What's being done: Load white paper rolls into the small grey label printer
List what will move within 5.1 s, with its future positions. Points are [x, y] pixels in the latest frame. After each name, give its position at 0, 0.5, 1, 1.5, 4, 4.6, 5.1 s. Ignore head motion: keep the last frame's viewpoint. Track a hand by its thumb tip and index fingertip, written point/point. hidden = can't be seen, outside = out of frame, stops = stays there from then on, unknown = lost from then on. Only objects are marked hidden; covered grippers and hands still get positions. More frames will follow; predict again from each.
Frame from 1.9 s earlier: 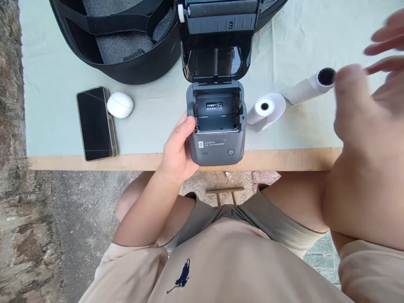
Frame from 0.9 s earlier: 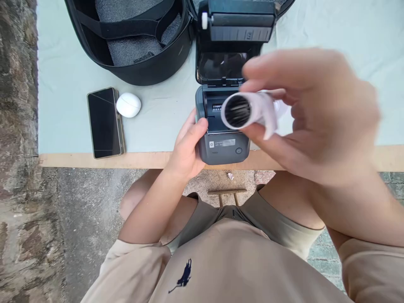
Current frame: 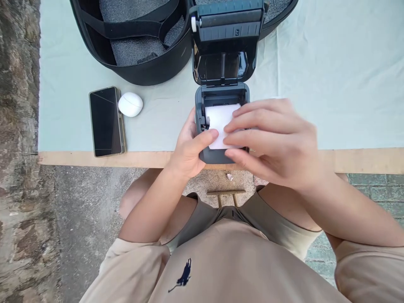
grey label printer: [222, 116] [226, 118] [223, 126] [228, 124] [228, 120] [226, 121] [227, 125]
thin white paper roll with wide black core: [222, 119] [228, 122] hidden hidden [325, 83] stops
thick white paper roll with narrow core: [267, 112] [267, 112] [267, 112] [267, 112] [267, 112] [278, 101] [242, 108]
left hand: [218, 126]/[216, 109] [225, 142]/[214, 106] [206, 124]/[218, 107] [192, 107]/[223, 107] [192, 106]/[228, 108] [193, 109]/[228, 104] [205, 109]/[226, 104]
right hand: [232, 148]/[232, 144] [253, 99]/[245, 82] [238, 130]/[236, 115] [246, 127]/[238, 115] [312, 103]/[329, 52] [261, 119]/[279, 72] [246, 125]/[236, 91]

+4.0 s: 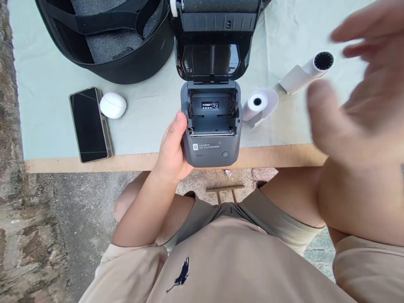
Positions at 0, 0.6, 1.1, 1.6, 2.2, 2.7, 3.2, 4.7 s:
thick white paper roll with narrow core: [254, 106] [264, 94] [221, 105] [211, 113] [207, 121] [216, 126] [214, 145] [216, 122]
left hand: [171, 105]/[210, 105] [173, 108]/[209, 101] [184, 108]/[209, 101] [182, 107]/[205, 100] [204, 128]/[198, 104] [212, 136]/[204, 113] [210, 141]/[199, 104] [190, 112]/[208, 102]
right hand: [298, 95]/[314, 35] [248, 115]/[263, 61] [228, 123]/[210, 87] [222, 116]/[216, 119] [216, 140]/[214, 114] unknown

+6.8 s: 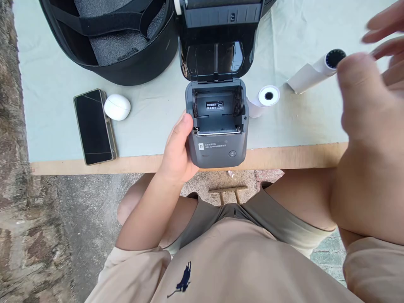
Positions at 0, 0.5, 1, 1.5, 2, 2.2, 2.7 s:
thin white paper roll with wide black core: [321, 71] [291, 83] hidden [208, 117] [216, 126] [217, 128] hidden
left hand: [176, 110]/[214, 102] [177, 108]/[213, 101] [194, 112]/[212, 111] [196, 113]/[215, 110] [215, 142]/[207, 110] [217, 145]/[208, 109] [202, 133]/[200, 103]

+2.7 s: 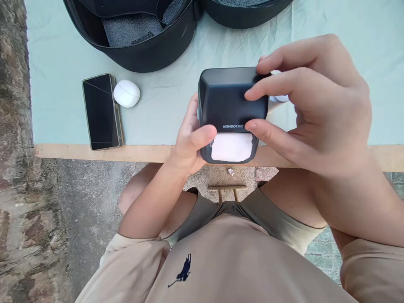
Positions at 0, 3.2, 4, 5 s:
thick white paper roll with narrow core: [278, 94] [278, 94] [284, 86] [237, 105]
left hand: [219, 121]/[215, 93] [189, 95]/[232, 98] [187, 93]/[231, 90] [223, 110]/[228, 98]
right hand: [249, 126]/[247, 107] [304, 107]/[348, 43] [281, 87]/[286, 70] [258, 96]/[244, 108]

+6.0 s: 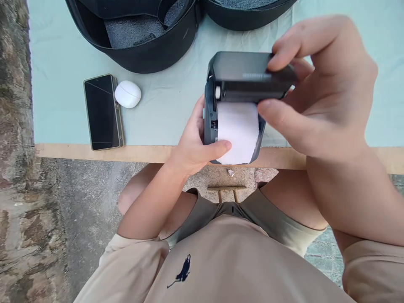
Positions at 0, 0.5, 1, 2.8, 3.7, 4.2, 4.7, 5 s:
grey label printer: [235, 109] [234, 116] [234, 117] [232, 112] [231, 113] [233, 111] [231, 119] [232, 119]
thin white paper roll with wide black core: [349, 68] [349, 68] [349, 68] [349, 68] [349, 68] [332, 79] [254, 101] [244, 101]
thick white paper roll with narrow core: [238, 120] hidden hidden hidden [274, 101] stops
left hand: [236, 141]/[226, 100] [221, 129]/[219, 91] [196, 97]/[229, 96] [202, 100]/[228, 100] [194, 100]/[229, 97] [202, 99]/[229, 99] [209, 102]/[230, 99] [215, 104]/[230, 97]
right hand: [262, 102]/[265, 77] [245, 132]/[244, 82] [247, 127]/[245, 81] unknown

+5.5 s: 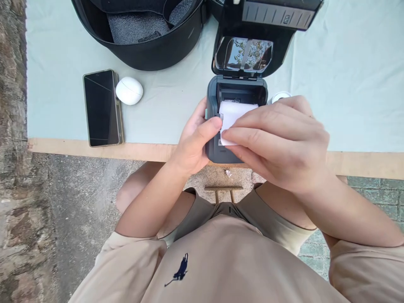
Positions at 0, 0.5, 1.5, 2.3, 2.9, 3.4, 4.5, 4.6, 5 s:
grey label printer: [235, 114] [237, 116] [239, 122] [241, 119] [239, 112] [238, 115] [237, 115] stops
thin white paper roll with wide black core: [237, 114] [238, 120] hidden hidden [239, 124] [238, 116] [371, 61] [390, 53] [331, 79]
left hand: [222, 115]/[228, 101] [233, 131]/[228, 99] [233, 121]/[234, 104] [201, 96]/[230, 99] [204, 96]/[236, 91] [202, 99]/[234, 100] [208, 98]/[236, 92] [207, 98]/[236, 93] [198, 95]/[237, 94]
right hand: [234, 144]/[231, 139] [301, 56]/[286, 15] [253, 136]/[248, 103] [264, 133]/[266, 90] [272, 112]/[263, 93] unknown

